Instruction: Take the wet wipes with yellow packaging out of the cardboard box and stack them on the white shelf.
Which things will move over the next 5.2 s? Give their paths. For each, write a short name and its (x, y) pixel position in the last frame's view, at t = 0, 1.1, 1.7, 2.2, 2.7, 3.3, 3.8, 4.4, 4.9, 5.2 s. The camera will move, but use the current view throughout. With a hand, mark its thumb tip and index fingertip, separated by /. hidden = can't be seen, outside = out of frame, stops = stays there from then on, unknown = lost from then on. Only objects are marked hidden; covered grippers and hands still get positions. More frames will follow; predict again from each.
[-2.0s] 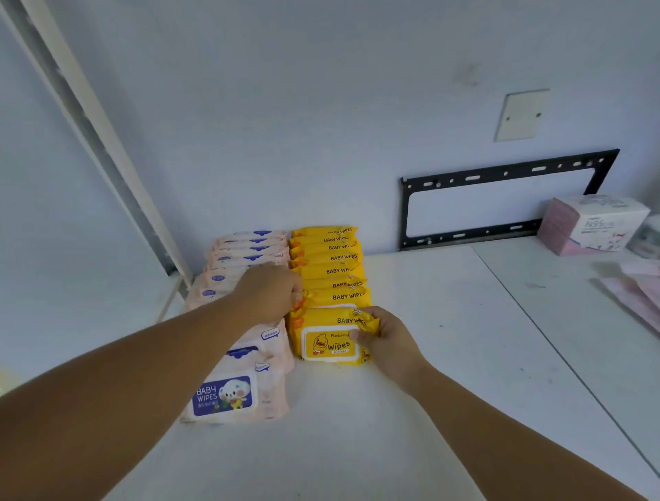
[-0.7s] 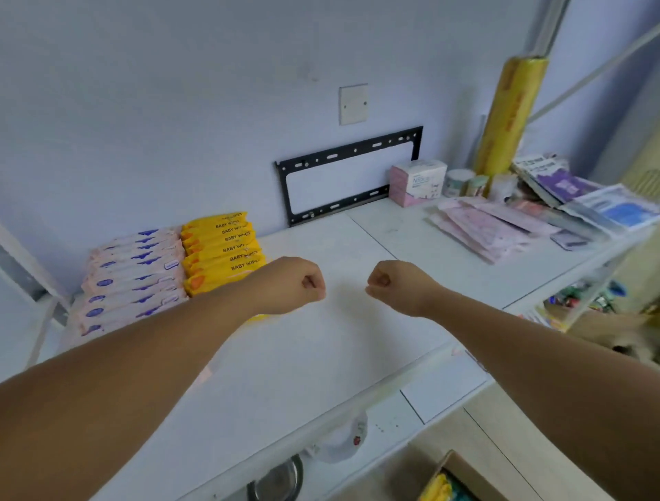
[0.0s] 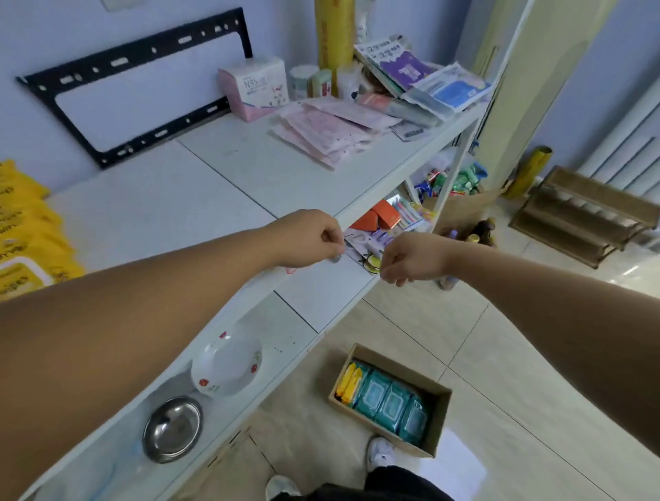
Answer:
yellow baby wipes pack: (345, 379) (345, 379) (345, 379) (345, 379) (350, 378) (378, 393) (371, 387) (376, 376) (394, 334) (411, 291)
yellow baby wipes pack: (353, 385) (353, 385) (353, 385) (353, 385) (356, 388) (378, 410) (374, 408) (386, 398) (405, 362) (431, 314)
left hand: (343, 249)/(339, 253) (363, 366)/(362, 372) (357, 380)/(347, 381) (355, 402)/(342, 384) (360, 400)/(347, 377) (376, 401)/(370, 387) (368, 392)/(364, 384) (372, 377)/(370, 374) (389, 333)/(389, 330) (405, 289)/(405, 285)
right hand: (386, 274)/(389, 280) (412, 360)/(416, 363) (379, 380)/(379, 376) (364, 381)/(359, 364) (360, 387)/(358, 375) (382, 403)/(387, 399) (379, 407)/(383, 404) (391, 398)/(393, 394) (412, 365)/(414, 360) (439, 318)/(441, 313)

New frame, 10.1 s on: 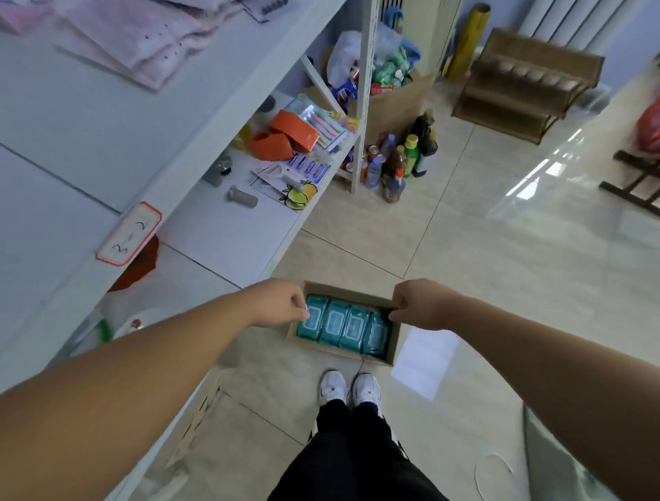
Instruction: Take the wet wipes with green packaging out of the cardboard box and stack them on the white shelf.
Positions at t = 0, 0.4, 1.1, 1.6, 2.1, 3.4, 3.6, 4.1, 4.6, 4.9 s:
green wet wipes pack: (355, 327) (355, 327) (355, 327) (355, 327) (359, 329) (345, 318) (346, 307) (360, 246) (319, 87) outside
green wet wipes pack: (376, 335) (376, 335) (376, 335) (376, 335) (376, 341) (378, 332) (381, 328) (396, 283) (356, 173) (235, 121)
left hand: (309, 312)/(304, 311) (320, 333)/(316, 335) (351, 340)/(344, 336) (360, 344)/(346, 338) (358, 343)/(348, 336) (343, 322)/(339, 321) (342, 313)/(337, 311) (348, 253)/(348, 242) (288, 86)/(291, 70) outside
right hand: (394, 314)/(403, 309) (390, 329)/(399, 332) (379, 329)/(380, 326) (372, 331)/(375, 313) (372, 335)/(378, 322) (377, 329)/(378, 320) (384, 323)/(384, 315) (412, 274)/(407, 264) (410, 143)/(387, 112) (248, 36)/outside

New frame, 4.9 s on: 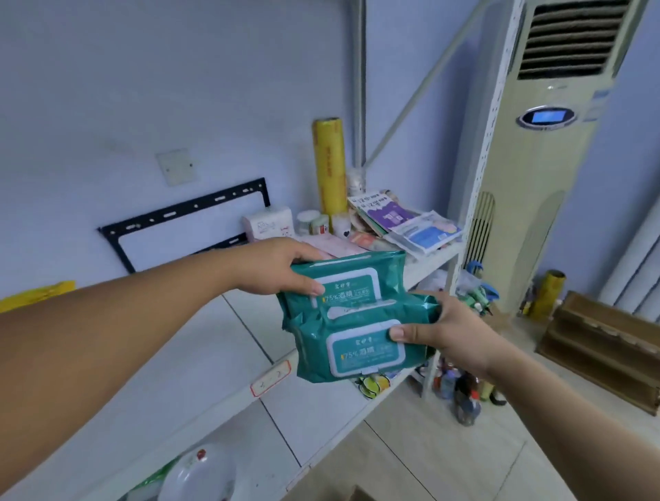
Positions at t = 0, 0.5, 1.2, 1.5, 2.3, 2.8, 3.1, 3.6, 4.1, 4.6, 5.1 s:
green wet wipes pack: (345, 286) (156, 267) (119, 290) (116, 286) (111, 290) (106, 291) (90, 288) (129, 293) (172, 298) hidden hidden
green wet wipes pack: (364, 340) (184, 315) (132, 321) (131, 320) (129, 327) (132, 329) (150, 325) (150, 325) (150, 325) hidden hidden
left hand: (326, 289)/(335, 276) (147, 272)/(153, 262) (110, 302)/(113, 297) (111, 298)/(113, 293) (108, 303)/(117, 302) (111, 297)/(117, 293) (126, 286)/(135, 280) (233, 296)/(240, 289) (373, 384)/(373, 378) (371, 467)/(368, 465) outside
right hand: (393, 334)/(387, 312) (210, 304)/(209, 288) (144, 316)/(152, 304) (140, 316)/(146, 302) (139, 316)/(151, 300) (160, 309)/(176, 299) (178, 307)/(194, 299) (277, 310)/(290, 305) (410, 409)/(421, 401) outside/(442, 499) outside

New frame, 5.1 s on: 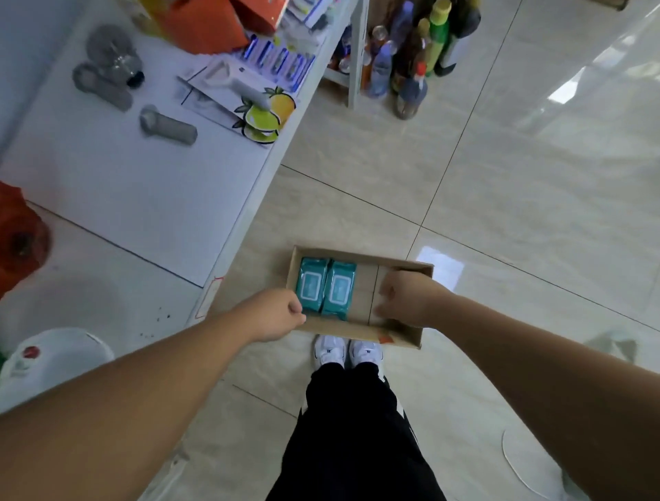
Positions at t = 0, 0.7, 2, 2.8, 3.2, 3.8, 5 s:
green wet wipes pack: (311, 285) (311, 285) (334, 291) (335, 293) (342, 281) (346, 106) hidden
green wet wipes pack: (339, 289) (339, 289) (358, 298) (374, 297) (391, 289) (497, 146) hidden
left hand: (305, 317)/(296, 325) (324, 302)/(314, 294) (336, 302)/(322, 296) (338, 294)/(333, 292) (340, 290)/(337, 280) (330, 129)/(343, 89) unknown
right hand: (375, 311)/(382, 300) (350, 291)/(355, 276) (353, 299)/(360, 275) (372, 300)/(376, 284) (393, 291)/(395, 275) (565, 143)/(520, 99) unknown

